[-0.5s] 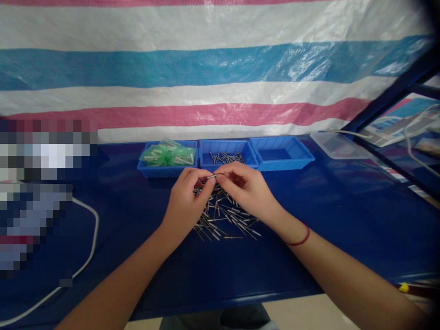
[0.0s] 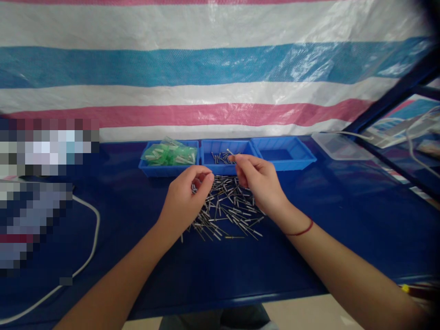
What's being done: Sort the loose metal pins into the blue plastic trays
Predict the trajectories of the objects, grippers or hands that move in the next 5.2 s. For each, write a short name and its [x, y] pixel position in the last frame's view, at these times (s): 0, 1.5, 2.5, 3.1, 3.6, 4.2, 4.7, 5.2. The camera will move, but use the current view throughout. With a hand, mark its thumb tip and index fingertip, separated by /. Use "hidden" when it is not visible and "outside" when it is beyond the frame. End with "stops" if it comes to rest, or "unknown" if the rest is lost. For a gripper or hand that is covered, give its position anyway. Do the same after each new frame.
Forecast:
left hand: [211, 178]/[211, 177] [209, 198]/[210, 197] [209, 182]/[210, 185] [217, 183]/[216, 183] [211, 182]/[209, 183] [213, 193]/[216, 186] [214, 191]/[218, 191] [215, 192]/[220, 185]
right hand: [236, 156]/[227, 161] [224, 173]/[222, 184] [224, 183]/[219, 184] [219, 179]/[219, 183] [218, 181]/[214, 186] [241, 155]/[232, 158] [231, 165]/[225, 167] [229, 167]/[224, 171]

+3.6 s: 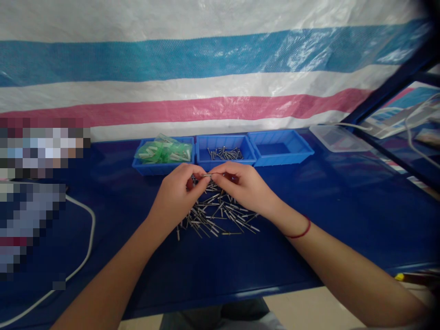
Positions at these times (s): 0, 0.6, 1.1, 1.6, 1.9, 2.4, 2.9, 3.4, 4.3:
left hand: [206, 179]/[204, 180] [209, 190]/[212, 183] [210, 188]/[214, 188] [212, 189]/[216, 181] [214, 187]/[211, 187] [208, 172]/[209, 174] [208, 176]/[209, 175] [206, 175]/[208, 173] [194, 201]/[195, 205]
right hand: [213, 178]/[209, 183] [235, 151]/[226, 154] [226, 161]/[220, 164] [224, 163]/[219, 167] [224, 165]/[218, 169] [214, 178]/[208, 180] [212, 177]/[209, 181] [213, 176]/[215, 174] [232, 155]/[228, 152]

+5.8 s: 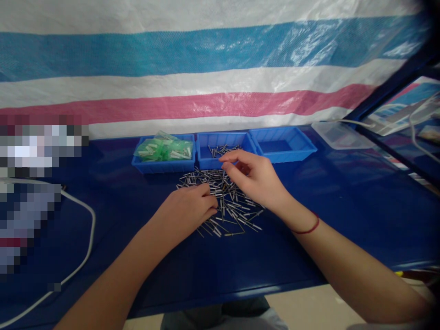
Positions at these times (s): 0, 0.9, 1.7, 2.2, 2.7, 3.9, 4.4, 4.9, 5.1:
short metal pin: hidden [211, 173] [213, 170] [220, 157] hidden hidden hidden hidden hidden
left hand: [215, 210]/[212, 210] [210, 178]/[209, 176] [207, 176]/[209, 172] [204, 172]/[206, 159] [180, 180]/[186, 181] [192, 194]/[201, 180] [182, 212]/[178, 204] [188, 246]/[184, 191] [192, 244]/[187, 192]
right hand: [227, 166]/[219, 164] [214, 175]/[212, 179] [214, 177]/[215, 173] [223, 163]/[225, 159] [229, 161]/[224, 163] [226, 201]/[220, 189] [265, 178]/[259, 173] [254, 244]/[255, 181] [250, 242]/[250, 181]

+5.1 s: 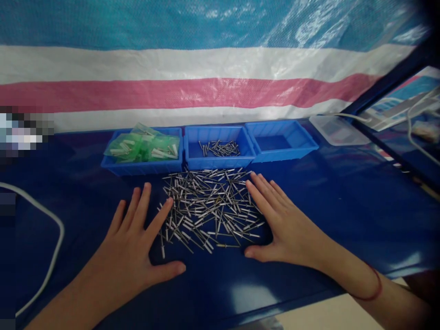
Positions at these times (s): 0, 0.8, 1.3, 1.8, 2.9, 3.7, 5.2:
pile of loose metal pins: [210, 207] [215, 201] [210, 194] [208, 205] [217, 199] [214, 215] [214, 215]
long silver rivet pin: hidden hidden hidden [212, 183] [219, 169] [207, 194] hidden
left hand: [179, 258]/[172, 200] [216, 236]/[222, 205] [210, 217]/[211, 189] [221, 261]/[205, 202] [237, 240]/[237, 226] [204, 204]/[212, 208] [195, 235]/[186, 234]
right hand: [246, 253]/[246, 184] [219, 250]/[211, 198] [216, 204]/[212, 197] [213, 187]/[214, 197] [226, 175]/[220, 183] [212, 197]/[211, 199] [285, 123]/[272, 132]

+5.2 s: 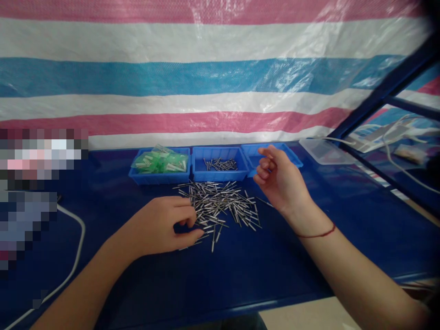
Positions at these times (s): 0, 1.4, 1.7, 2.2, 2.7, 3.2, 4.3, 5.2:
long silver rivet pin: hidden hidden hidden [206, 200] [206, 199] [206, 198] [273, 165] [273, 165]
left hand: [200, 232]/[192, 231] [197, 234]/[206, 234] [197, 231]/[212, 227] [198, 219]/[206, 210] [206, 207]/[207, 207] [208, 207]/[212, 205] [212, 235]/[209, 233] [201, 202]/[202, 208]

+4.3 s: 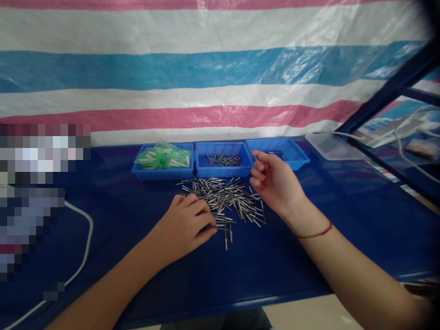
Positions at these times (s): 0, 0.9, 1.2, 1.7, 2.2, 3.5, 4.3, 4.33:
long silver rivet pin: hidden [207, 196] [210, 195] [204, 196] [264, 138] hidden hidden hidden
left hand: [216, 231]/[213, 228] [205, 198]/[206, 204] [208, 201]/[207, 202] [206, 200]/[206, 198] [195, 213]/[185, 212] [189, 208]/[194, 212] [182, 230]/[171, 231] [180, 228]/[171, 231]
right hand: [259, 156]/[257, 154] [211, 199]/[210, 199] [212, 198]/[211, 199] [215, 197]/[212, 196] [261, 149]/[253, 153] [208, 219]/[203, 224] [208, 215]/[205, 221] [208, 215]/[205, 221]

